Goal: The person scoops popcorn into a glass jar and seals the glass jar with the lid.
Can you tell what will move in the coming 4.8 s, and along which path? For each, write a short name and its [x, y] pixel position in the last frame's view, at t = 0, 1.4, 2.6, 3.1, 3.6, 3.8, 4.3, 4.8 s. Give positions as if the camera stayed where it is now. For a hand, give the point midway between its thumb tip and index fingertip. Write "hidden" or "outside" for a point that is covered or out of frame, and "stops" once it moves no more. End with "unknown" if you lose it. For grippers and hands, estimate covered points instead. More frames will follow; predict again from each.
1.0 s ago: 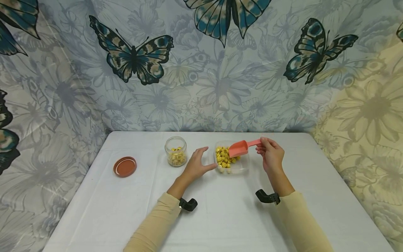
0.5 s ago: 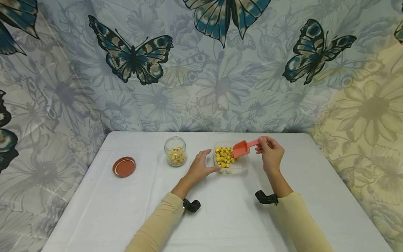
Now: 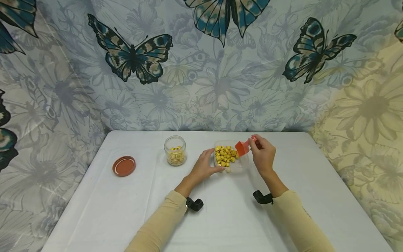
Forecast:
pink plastic scoop: [244, 147] [233, 155] [237, 152] stops
right hand: [256, 137] [249, 144] [259, 147] [261, 148] stops

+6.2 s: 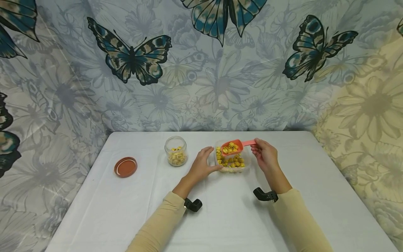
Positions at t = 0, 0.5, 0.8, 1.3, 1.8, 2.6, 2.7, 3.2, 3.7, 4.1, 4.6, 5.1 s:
pink plastic scoop: [236, 146] [233, 145] [231, 144] [229, 142] [227, 140] [222, 138] [221, 138] [216, 136] [210, 136] [204, 136] [199, 136] [196, 137]
left hand: [223, 157] [220, 154] [218, 152] [215, 150] [213, 148] [207, 144] [206, 144] [200, 143] [192, 142] [186, 143] [180, 143] [179, 146]
right hand: [261, 138] [259, 137] [257, 135] [255, 133] [253, 131] [249, 129] [248, 129] [243, 127] [236, 127] [230, 127] [225, 129] [221, 130]

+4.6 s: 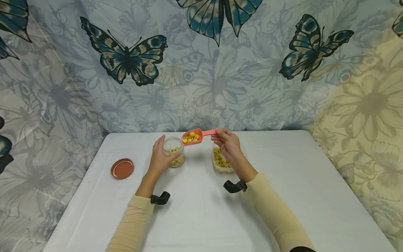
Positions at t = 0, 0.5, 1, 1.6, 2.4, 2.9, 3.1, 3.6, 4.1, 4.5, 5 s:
pink plastic scoop: [196, 137] [193, 137] [191, 137] [185, 133] [189, 134] [188, 134] [188, 135] [189, 135] [193, 132] [196, 132] [198, 132]
right hand: [222, 129] [219, 130] [214, 126] [197, 120] [208, 120] [209, 121] [209, 121] [210, 122] [217, 120] [220, 120] [224, 121]

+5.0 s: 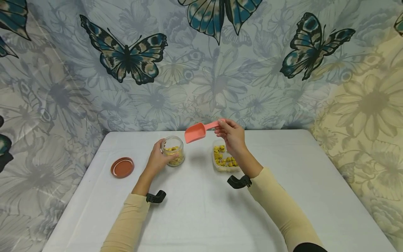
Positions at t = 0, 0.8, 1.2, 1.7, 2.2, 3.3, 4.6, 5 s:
pink plastic scoop: [198, 132] [210, 130] [214, 131] [221, 131] [226, 134] [235, 143] [238, 151] [239, 154]
left hand: [176, 147] [176, 142] [181, 141] [187, 140] [197, 143] [214, 153] [221, 157] [222, 157]
right hand: [224, 120] [237, 118] [241, 117] [247, 115] [251, 118] [250, 128] [245, 139] [254, 139]

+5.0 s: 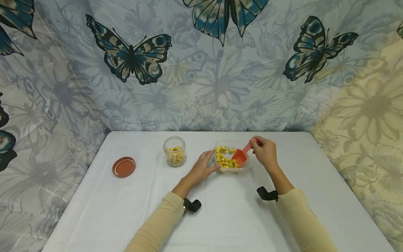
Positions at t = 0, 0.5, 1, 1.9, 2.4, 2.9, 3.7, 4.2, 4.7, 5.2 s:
pink plastic scoop: [241, 155] [235, 158] [233, 157] [233, 158] [240, 150] [232, 154] [236, 154] stops
right hand: [256, 141] [255, 148] [255, 147] [254, 148] [266, 142] [253, 145] [259, 149] [261, 150] stops

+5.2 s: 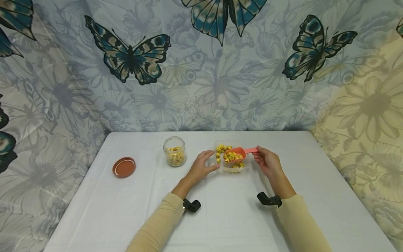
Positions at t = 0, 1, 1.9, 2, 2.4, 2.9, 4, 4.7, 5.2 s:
pink plastic scoop: [238, 155] [237, 153] [232, 149] [232, 149] [229, 146] [226, 142] [217, 137] [207, 135] [198, 135]
left hand: [223, 159] [223, 160] [216, 159] [216, 158] [214, 155] [210, 151] [200, 145] [190, 141] [183, 141]
right hand: [262, 147] [261, 145] [257, 143] [257, 142] [255, 139] [252, 136] [242, 130] [234, 128] [224, 128]

